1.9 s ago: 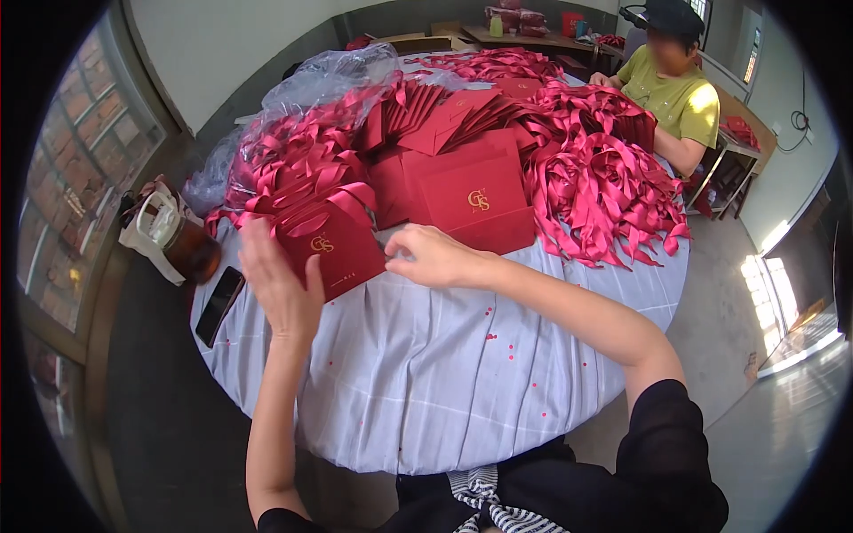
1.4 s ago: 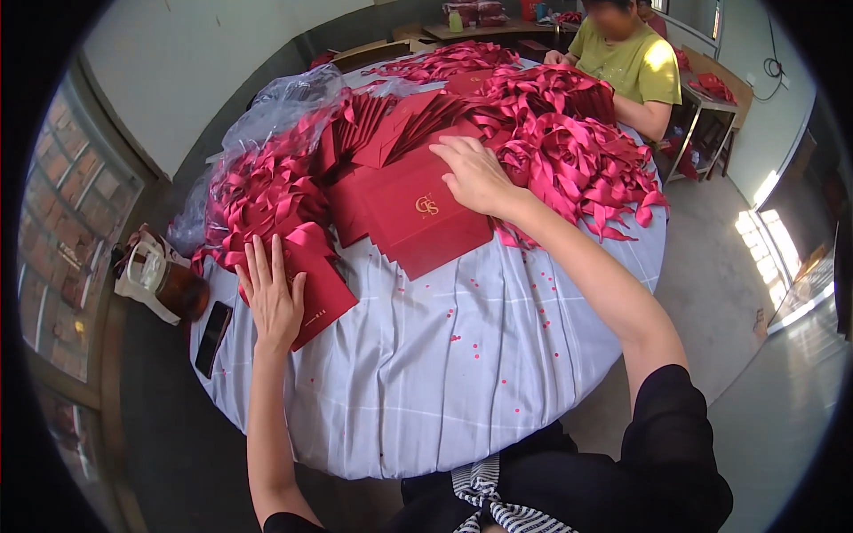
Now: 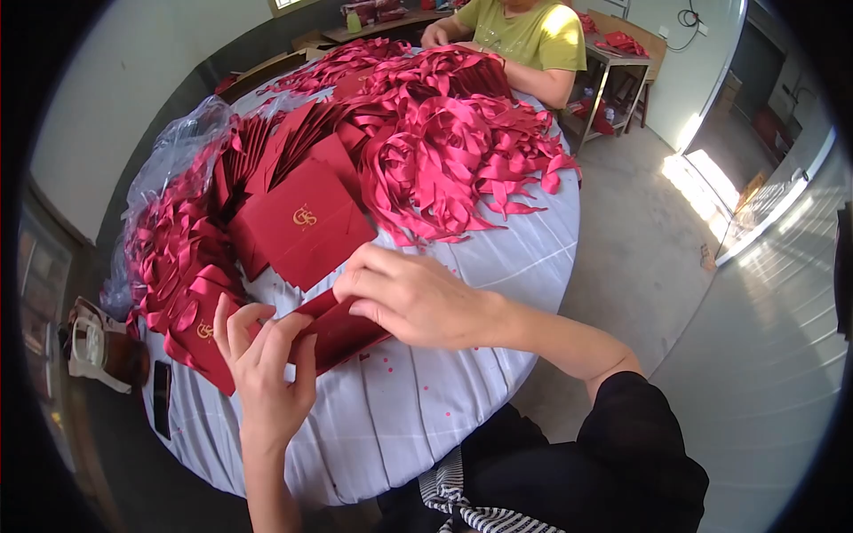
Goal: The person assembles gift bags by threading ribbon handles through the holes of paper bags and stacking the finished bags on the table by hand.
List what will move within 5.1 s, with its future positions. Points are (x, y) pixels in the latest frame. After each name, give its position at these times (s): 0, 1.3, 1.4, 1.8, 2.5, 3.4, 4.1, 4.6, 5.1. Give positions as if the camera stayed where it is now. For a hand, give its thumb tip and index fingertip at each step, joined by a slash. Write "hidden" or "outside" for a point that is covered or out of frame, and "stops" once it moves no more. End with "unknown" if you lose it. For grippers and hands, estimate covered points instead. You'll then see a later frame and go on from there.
red paper gift bag with gold logo: (333, 330) (314, 331) (321, 330) (310, 317) (302, 305) (325, 333) (325, 340) stops
pink satin ribbon: hidden hidden hidden (426, 237) (360, 304) (294, 322) (359, 359) (374, 362) (385, 319)
left hand: (302, 339)/(302, 325) (275, 353)/(271, 344) (272, 348)/(269, 341) (256, 338)/(255, 332) (252, 330)/(254, 321) (269, 327)/(285, 317) (274, 330)/(287, 321) (275, 332)/(290, 323) (285, 342)/(289, 326)
right hand: (359, 314)/(344, 296) (337, 320)/(331, 304) (345, 290)/(329, 277) (424, 232)/(437, 222) (377, 287)/(341, 280) (305, 325)/(300, 322) (298, 321)/(293, 321) (306, 320)/(298, 316) (313, 331)/(309, 328)

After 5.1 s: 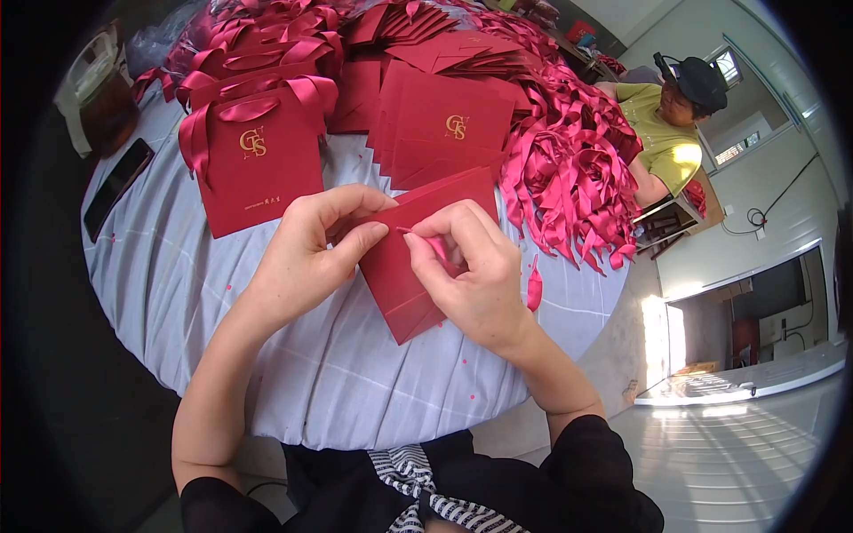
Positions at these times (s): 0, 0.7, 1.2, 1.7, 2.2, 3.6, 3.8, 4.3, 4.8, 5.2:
red paper gift bag with gold logo: (416, 260) (444, 238) (447, 245) (442, 281) (437, 286) (455, 274) (462, 272) (439, 251) (413, 241) (398, 231)
pink satin ribbon: (530, 284) (532, 294) (559, 287) (574, 298) (527, 308) (452, 301) (454, 300) (436, 238) (447, 230) (446, 226)
left hand: (382, 228)/(393, 214) (387, 252)/(401, 225) (388, 257)/(417, 228) (403, 283)/(427, 265) (411, 279)/(430, 262) (419, 280)/(441, 261) (413, 281)/(434, 264) (407, 228)/(403, 211) (391, 206)/(380, 188) (340, 203)/(344, 198)
right hand: (421, 239)/(430, 234) (416, 246)/(421, 242) (430, 274)/(435, 235) (456, 279)/(458, 275) (437, 264)/(437, 262) (354, 107)/(350, 119) (342, 99)/(341, 107) (440, 247)/(466, 228) (474, 281)/(479, 247) (513, 239)/(507, 226)

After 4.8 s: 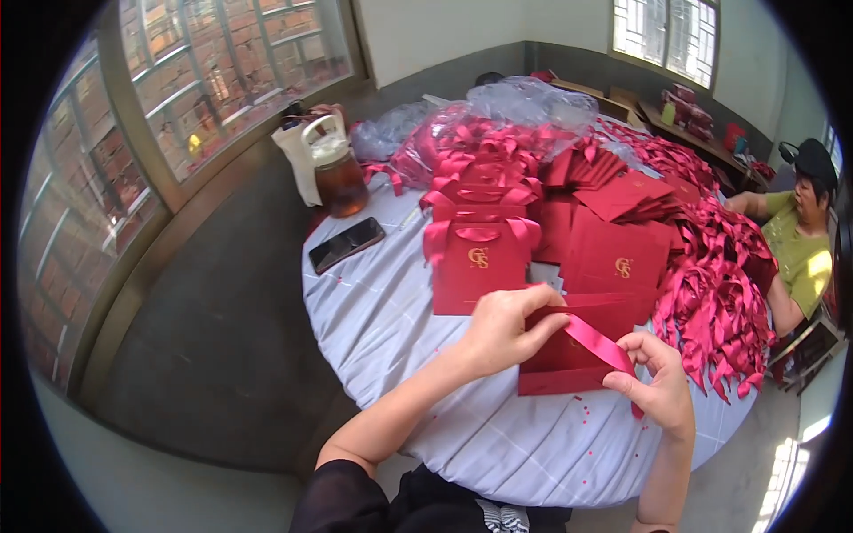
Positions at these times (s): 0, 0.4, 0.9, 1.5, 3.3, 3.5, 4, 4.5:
red paper gift bag with gold logo: (573, 346) (565, 339) (587, 350) (588, 356) (607, 360) (615, 355) (623, 362) (632, 367)
pink satin ribbon: (597, 342) (597, 339) (655, 343) (608, 362) (623, 398) (625, 394) (633, 398) (647, 394)
left hand: (563, 320)/(559, 307) (532, 312)/(534, 309) (550, 321)/(559, 317) (602, 320)/(605, 310) (624, 331)/(639, 317) (622, 333)/(641, 318) (631, 347)/(649, 324) (631, 354)/(648, 336)
right hand: (607, 381)/(617, 357) (642, 355)/(640, 345) (707, 330)/(703, 320) (635, 328)/(622, 327) (643, 341)/(643, 347) (639, 338)/(644, 342) (656, 355)/(663, 331) (652, 341)/(646, 336)

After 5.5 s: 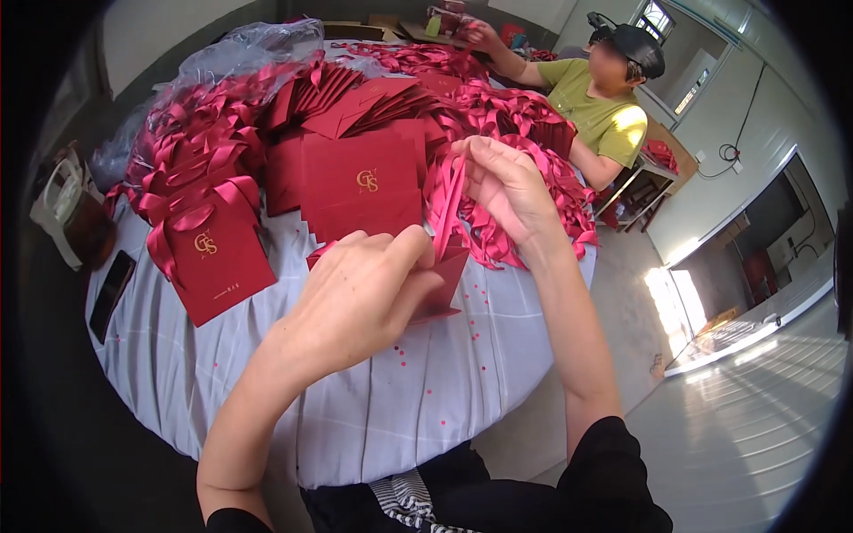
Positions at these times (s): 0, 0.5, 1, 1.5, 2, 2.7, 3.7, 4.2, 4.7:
red paper gift bag with gold logo: (433, 286) (419, 288) (396, 318) (381, 342) (378, 359) (385, 357) (392, 363) (388, 374) (253, 285)
pink satin ribbon: (449, 213) (459, 238) (395, 295) (376, 304) (371, 308) (377, 306) (347, 283) (338, 286) hidden
left hand: (417, 284)/(415, 270) (403, 274)/(407, 256) (312, 250)/(296, 272) (346, 263)/(334, 273) (329, 271)/(319, 270) (356, 307)/(327, 264) (356, 314)/(327, 260) (344, 315)/(322, 265) (286, 281)/(314, 270)
right hand: (478, 141)/(455, 145) (426, 218)/(405, 233) (435, 228)/(411, 243) (409, 261)/(388, 265) (400, 263)/(382, 277) (404, 251)/(392, 278) (341, 298)/(358, 290) (338, 296)/(354, 288) (320, 279)/(310, 264)

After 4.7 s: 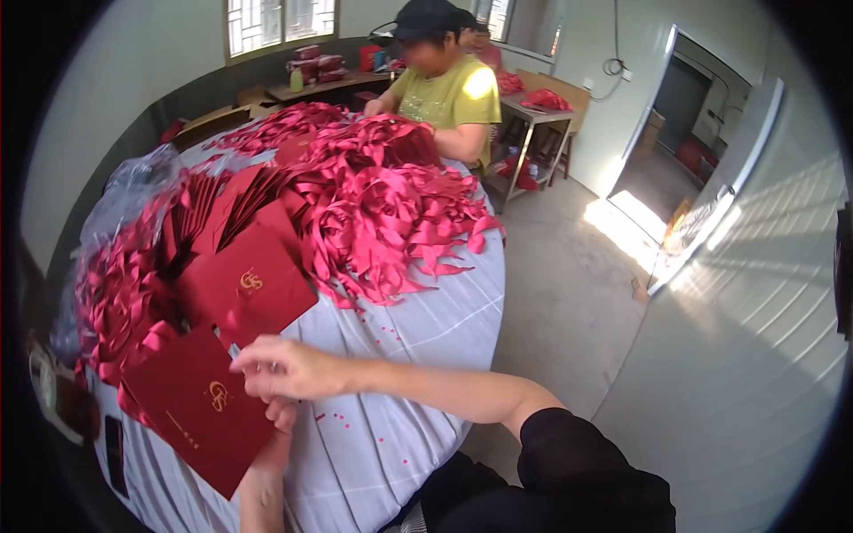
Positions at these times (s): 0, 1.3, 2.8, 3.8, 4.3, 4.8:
red paper gift bag with gold logo: (207, 406) (282, 382) (277, 395) (270, 380) (274, 378) (270, 387)
pink satin ribbon: hidden (227, 357) hidden (234, 320) (246, 304) (242, 309)
pink satin ribbon: hidden hidden hidden (356, 293) (249, 357) (265, 375)
left hand: (229, 393)/(246, 374) (239, 392)/(233, 373) (240, 408)/(234, 402) (213, 380)/(214, 378) (217, 376)/(223, 369) (223, 380)/(227, 369)
right hand: (248, 383)/(238, 373) (276, 364)/(267, 345) (274, 394)/(275, 381) (358, 287)/(353, 280) (256, 357)/(252, 359) (258, 377)/(266, 376)

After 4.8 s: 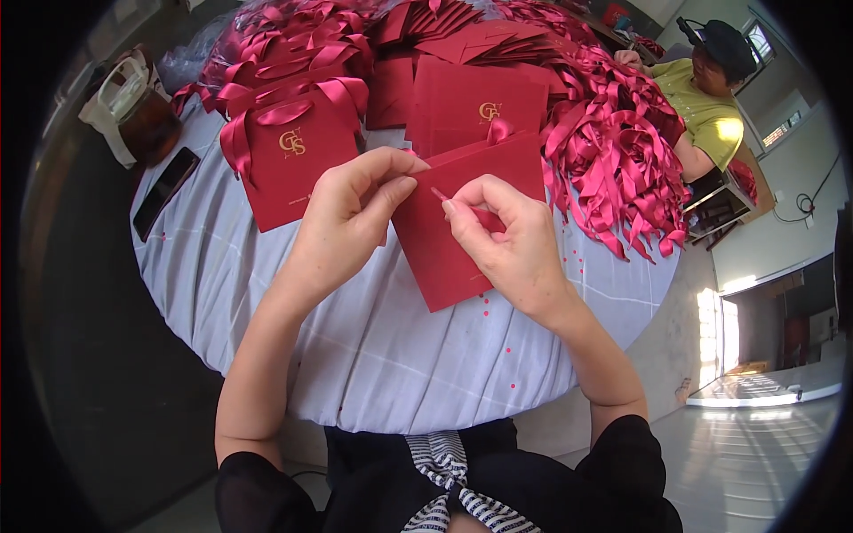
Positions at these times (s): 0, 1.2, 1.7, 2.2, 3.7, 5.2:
red paper gift bag with gold logo: (460, 227) (459, 246) (476, 244) (496, 230) (447, 225) (503, 215)
pink satin ribbon: (497, 131) (442, 170) (432, 160) hidden (455, 144) (539, 128)
pink satin ribbon: (460, 211) (498, 256) (502, 258) (478, 242) (469, 180) (549, 245)
left hand: (408, 183)/(418, 175) (443, 227)/(449, 186) (451, 238)/(449, 201) (444, 239)/(442, 221) (392, 174)/(389, 160) (510, 178)/(520, 160)
right hand: (451, 208)/(458, 212) (473, 219)/(480, 211) (465, 193)/(471, 200) (412, 82)/(413, 92) (540, 181)/(536, 175) (535, 188)/(525, 213)

